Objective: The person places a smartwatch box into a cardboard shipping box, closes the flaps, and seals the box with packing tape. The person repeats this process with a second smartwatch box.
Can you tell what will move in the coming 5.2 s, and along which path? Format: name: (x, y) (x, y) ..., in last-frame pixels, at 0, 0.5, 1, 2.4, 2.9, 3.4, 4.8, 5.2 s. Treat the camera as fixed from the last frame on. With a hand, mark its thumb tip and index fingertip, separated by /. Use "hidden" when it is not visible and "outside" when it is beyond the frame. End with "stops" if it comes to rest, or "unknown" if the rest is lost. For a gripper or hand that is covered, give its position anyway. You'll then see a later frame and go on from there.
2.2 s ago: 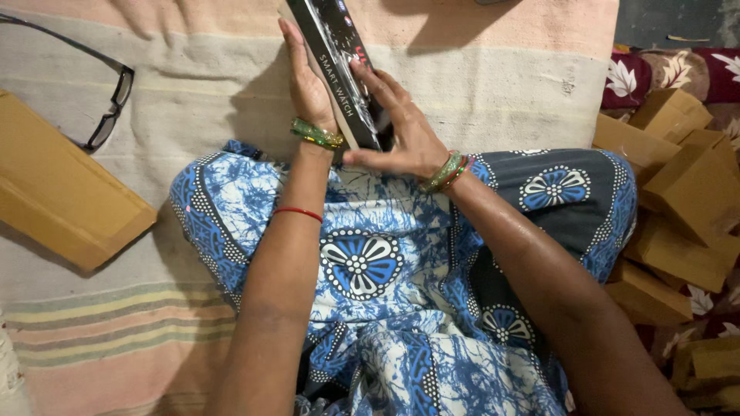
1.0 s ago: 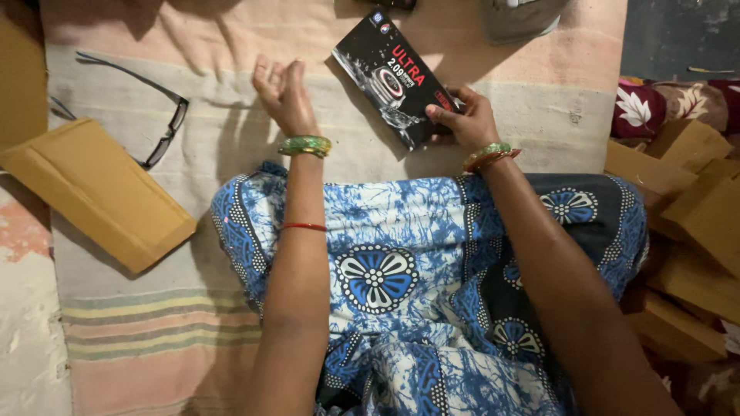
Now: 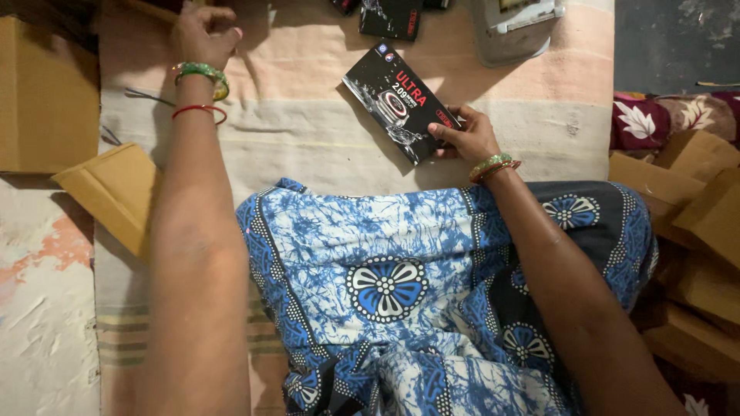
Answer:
black smartwatch box: (400, 102) (408, 102) (491, 85) (354, 224) (352, 221) (372, 173) (397, 169) (390, 166)
small cardboard shipping box: hidden (176, 51) (319, 162) (389, 150) (391, 152) (405, 154) (420, 149) (415, 146)
left hand: (230, 28)/(216, 16) (95, 35)/(87, 36) (296, 176)/(294, 176) (356, 156)/(356, 97) (354, 148)/(366, 124) (355, 147)/(364, 124) (372, 144)/(377, 117) (372, 161)/(373, 116)
right hand: (433, 127)/(439, 111) (435, 125)/(441, 109) (523, 104)/(536, 75) (454, 141)/(472, 123) (466, 148)/(486, 125) (436, 133)/(447, 119) (440, 162)/(456, 109) (493, 131)/(494, 125)

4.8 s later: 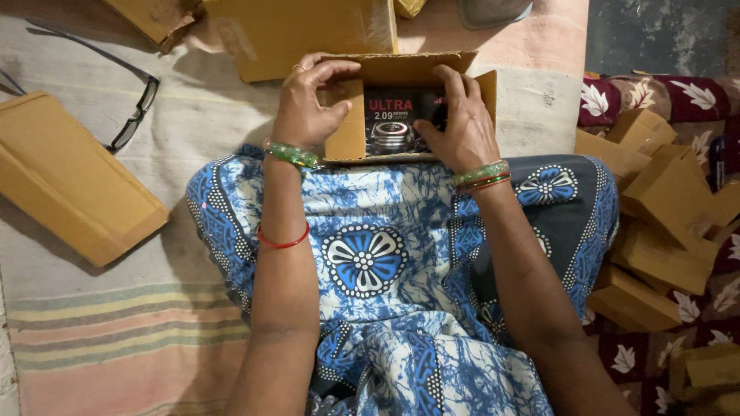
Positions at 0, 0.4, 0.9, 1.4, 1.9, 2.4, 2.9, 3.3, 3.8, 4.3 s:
small cardboard shipping box: (402, 110) (397, 107) (396, 116) (396, 118) (404, 83) (401, 84) (399, 80) stops
left hand: (349, 102)/(356, 70) (348, 121)/(352, 68) (356, 156)/(350, 80) (356, 122)/(329, 78) (364, 114)/(353, 93) (382, 94)/(369, 91) (381, 97)/(372, 95) (385, 110)/(370, 99) (385, 111)/(370, 96) (368, 93)/(373, 89)
right hand: (421, 126)/(443, 68) (479, 94)/(480, 88) (439, 154)/(449, 108) (449, 125)/(483, 95) (461, 84)/(473, 64) (449, 86)/(447, 43) (446, 85)/(440, 45) outside outside outside/(541, 0)

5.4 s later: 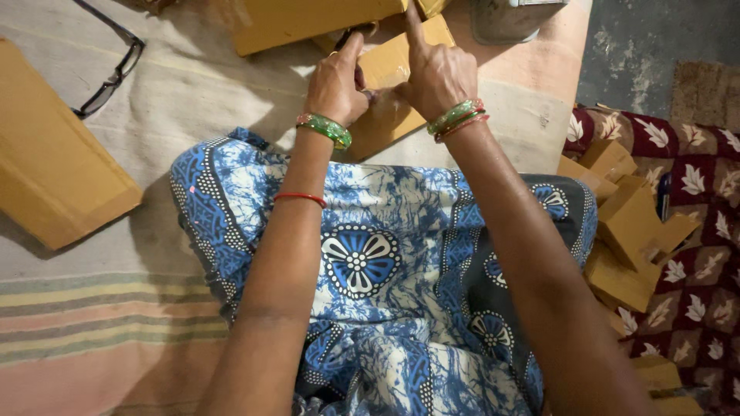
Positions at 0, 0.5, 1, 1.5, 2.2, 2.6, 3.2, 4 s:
small cardboard shipping box: (391, 83) (407, 80) (405, 83) (398, 86) (396, 85) (395, 88) (423, 81) (419, 101)
left hand: (359, 85)/(363, 41) (366, 86)/(375, 31) (373, 92)/(372, 50) (344, 104)/(334, 68) (361, 119)/(326, 74) (365, 123)/(334, 101) (364, 112)/(359, 70) (340, 103)/(328, 94)
right hand: (397, 89)/(411, 19) (404, 114)/(406, 73) (390, 83)/(403, 33) (399, 58)/(439, 18) (372, 83)/(385, 31) (439, 57)/(462, 28) (490, 104)/(482, 79) (356, 149)/(363, 102)

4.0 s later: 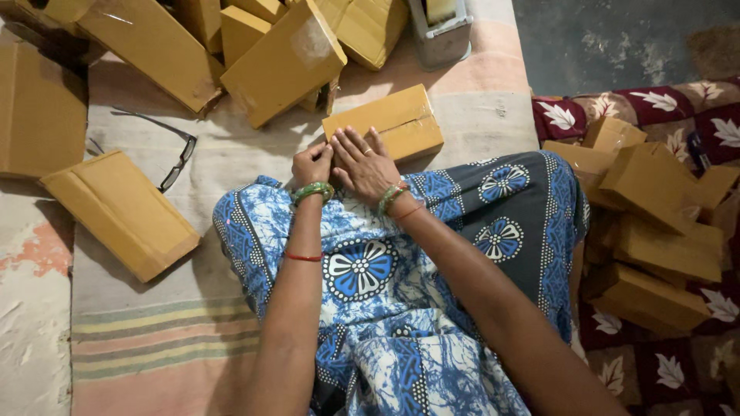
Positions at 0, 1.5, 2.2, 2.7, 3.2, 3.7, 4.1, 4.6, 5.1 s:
left hand: (331, 146)/(324, 144) (346, 148)/(341, 135) (346, 146)/(328, 127) (346, 154)/(332, 146) (346, 156)/(337, 157) stops
right hand: (336, 171)/(334, 137) (426, 111)/(447, 91) (393, 134)/(414, 100) (376, 135)/(369, 109) (417, 119)/(437, 96) (436, 114)/(436, 104) (429, 118)/(435, 107) (419, 122)/(437, 105) (427, 116)/(434, 117)

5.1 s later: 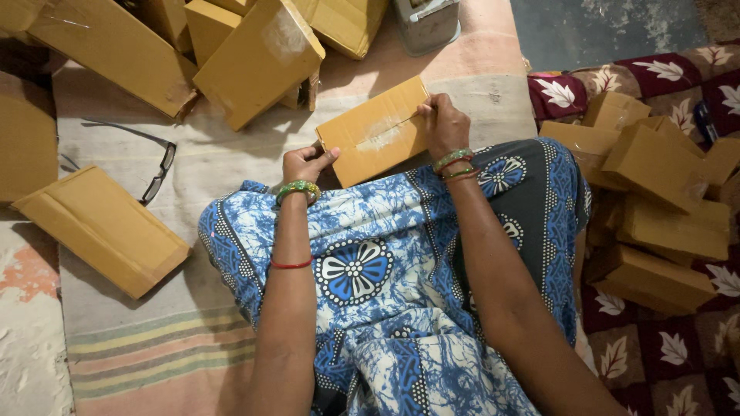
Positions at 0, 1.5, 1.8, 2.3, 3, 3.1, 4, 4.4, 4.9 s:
right hand: (422, 104)/(430, 105) (436, 97)/(441, 101) (441, 97)/(443, 102) (420, 101)/(437, 100) (452, 88)/(451, 98) (438, 92)/(445, 98) (452, 98)/(445, 90) (439, 92)/(452, 82) (418, 103)/(460, 74)

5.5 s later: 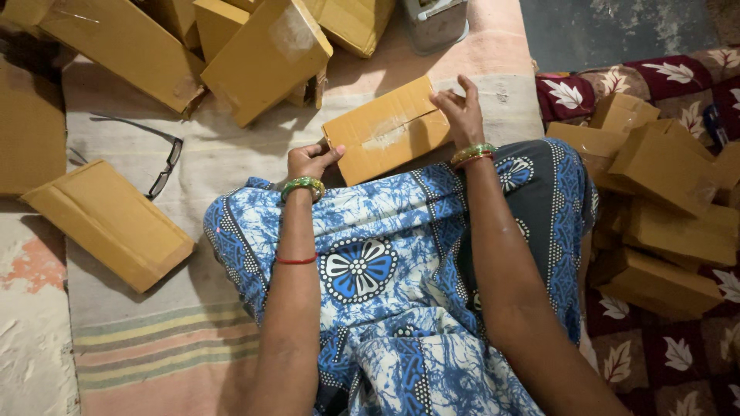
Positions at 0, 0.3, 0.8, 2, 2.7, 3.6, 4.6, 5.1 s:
small cardboard shipping box: (386, 131) (385, 130) (386, 130) outside outside stops
cardboard box with white tape patch: (266, 60) (266, 60) (266, 60) (266, 60) (266, 60) (266, 60) (266, 60) (142, 129)
creased yellow cardboard box: (355, 23) (355, 23) (355, 23) (355, 23) (355, 23) (355, 23) (362, 25) (258, 86)
left hand: (343, 148)/(334, 151) (342, 149)/(335, 150) (342, 147)/(337, 150) (334, 132)/(335, 129) (348, 130)/(348, 124) (371, 117)/(369, 111) (326, 93)/(336, 91) (241, 104)/(225, 94)
right hand: (432, 100)/(460, 78) (422, 111)/(458, 73) (359, 136)/(399, 80) outside (516, 136)/(504, 109) (394, 134)/(376, 116) (384, 1)/outside (277, 60)/(284, 57)

